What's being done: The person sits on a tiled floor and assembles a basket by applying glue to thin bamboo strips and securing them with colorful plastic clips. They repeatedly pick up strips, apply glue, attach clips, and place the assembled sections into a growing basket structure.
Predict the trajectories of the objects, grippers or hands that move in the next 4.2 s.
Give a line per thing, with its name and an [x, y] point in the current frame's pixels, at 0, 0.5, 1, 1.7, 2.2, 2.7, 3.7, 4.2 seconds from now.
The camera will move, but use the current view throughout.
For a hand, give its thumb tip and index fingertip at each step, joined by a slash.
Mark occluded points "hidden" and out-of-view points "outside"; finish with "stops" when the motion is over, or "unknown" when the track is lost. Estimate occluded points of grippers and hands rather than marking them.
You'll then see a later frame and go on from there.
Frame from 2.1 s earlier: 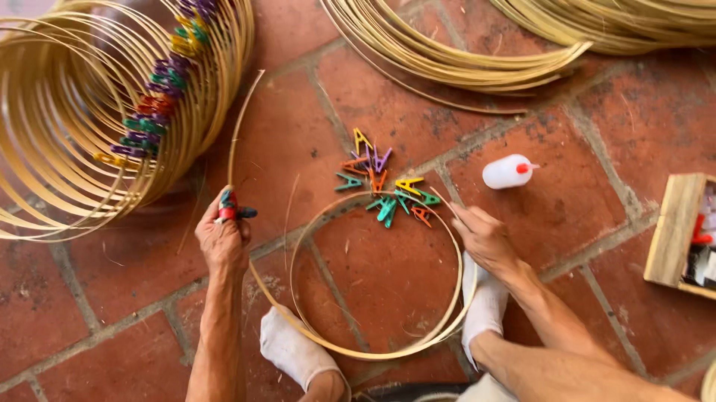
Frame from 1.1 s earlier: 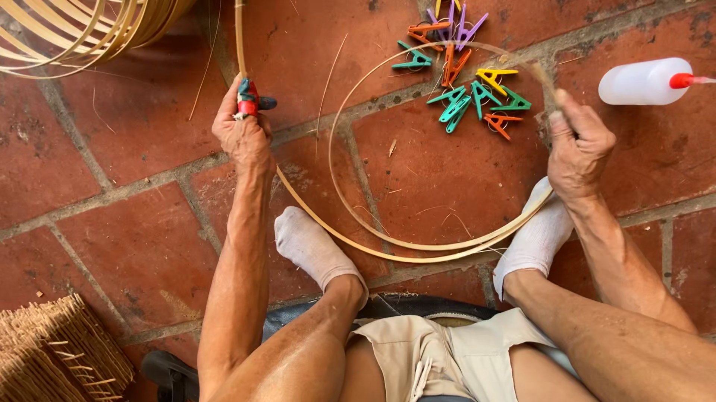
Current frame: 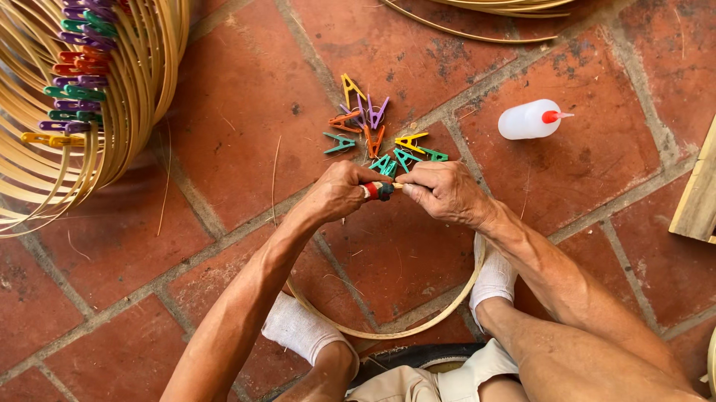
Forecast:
thin bamboo strip: [378, 336] [377, 337] [360, 331] [405, 381] outside [140, 53] [208, 80] [230, 95]
white glue bottle with red nozzle: [530, 121] [530, 121] [530, 121] [530, 121] [530, 121] [530, 121] [457, 253] [468, 279]
left hand: [383, 192]/[390, 183] [374, 184]/[381, 173] [323, 227]/[338, 206] [375, 372]/[406, 325] [354, 327]/[356, 323] [312, 289]/[301, 261] [345, 325]/[327, 273] [360, 319]/[347, 272]
right hand: [405, 191]/[401, 182] [401, 183]/[398, 181] [434, 228]/[429, 228] [419, 338]/[419, 337] [389, 341]/[408, 328] [532, 135]/[571, 110] [443, 282]/[437, 220] [453, 309]/[418, 258]

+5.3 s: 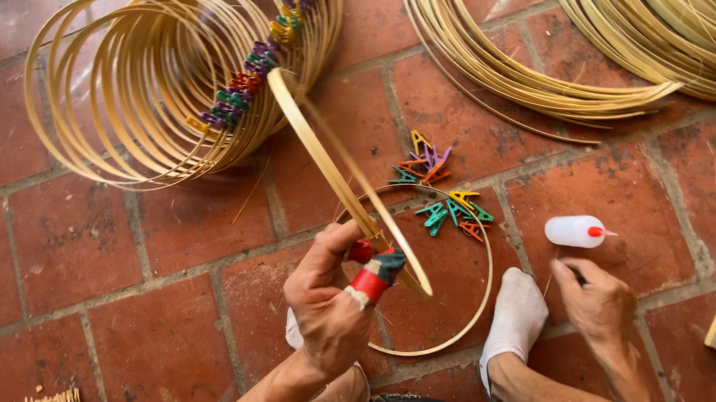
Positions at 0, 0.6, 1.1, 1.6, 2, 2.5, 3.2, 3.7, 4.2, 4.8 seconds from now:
thin bamboo strip: [276, 76] [223, 67] [234, 75] [333, 95] [367, 106] [381, 108] [437, 123] [450, 124] [475, 139] [67, 14]
yellow plastic clip: [421, 143] [421, 143] [421, 143] [422, 136] [414, 287] [404, 294] [404, 308] [413, 303] [428, 323] [164, 171]
purple plastic clip: [441, 159] [441, 159] [441, 159] [441, 159] [441, 159] [441, 159] [474, 145] [500, 134] [368, 280] [31, 194]
left hand: [390, 263]/[373, 225] [369, 250]/[354, 224] [353, 260]/[339, 228] [373, 312]/[370, 277] [379, 319]/[383, 284] [384, 326]/[386, 290] [367, 329]/[380, 290] [381, 316]/[386, 301] [400, 328]/[393, 312] [124, 209]/[122, 195]
right hand: [551, 267]/[559, 261] [376, 265]/[391, 258] [399, 197]/[406, 177] [429, 145]/[434, 140] [448, 291]/[427, 269] [432, 306]/[411, 283] [433, 144]/[442, 144] [498, 120]/[500, 122] [382, 311]/[367, 273] [504, 238]/[496, 215]

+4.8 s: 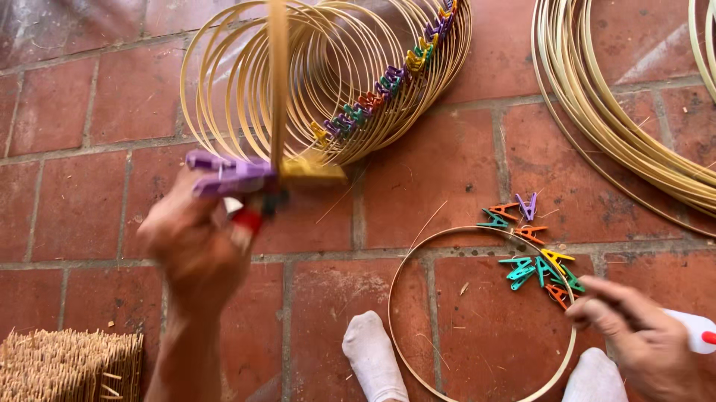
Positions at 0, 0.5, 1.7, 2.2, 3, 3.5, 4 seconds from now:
thin bamboo strip: [276, 22] [204, 128] hidden hidden hidden hidden hidden
yellow plastic clip: [311, 172] [314, 138] [317, 128] stops
purple plastic clip: [229, 174] [297, 136] [307, 132] stops
thin bamboo strip: hidden hidden [376, 274] [384, 363] [416, 385] [446, 401] outside
left hand: [261, 195]/[263, 183] [293, 149]/[293, 150] [370, 183]/[371, 169] [347, 223]/[343, 208] [400, 258]/[404, 244] [481, 271]/[489, 262] [501, 292]/[508, 283]
right hand: [595, 313]/[587, 286] [587, 275]/[573, 274] [614, 323]/[629, 303] [573, 295]/[574, 274] [544, 277]/[539, 265] [534, 295]/[529, 285] [529, 305]/[525, 299]

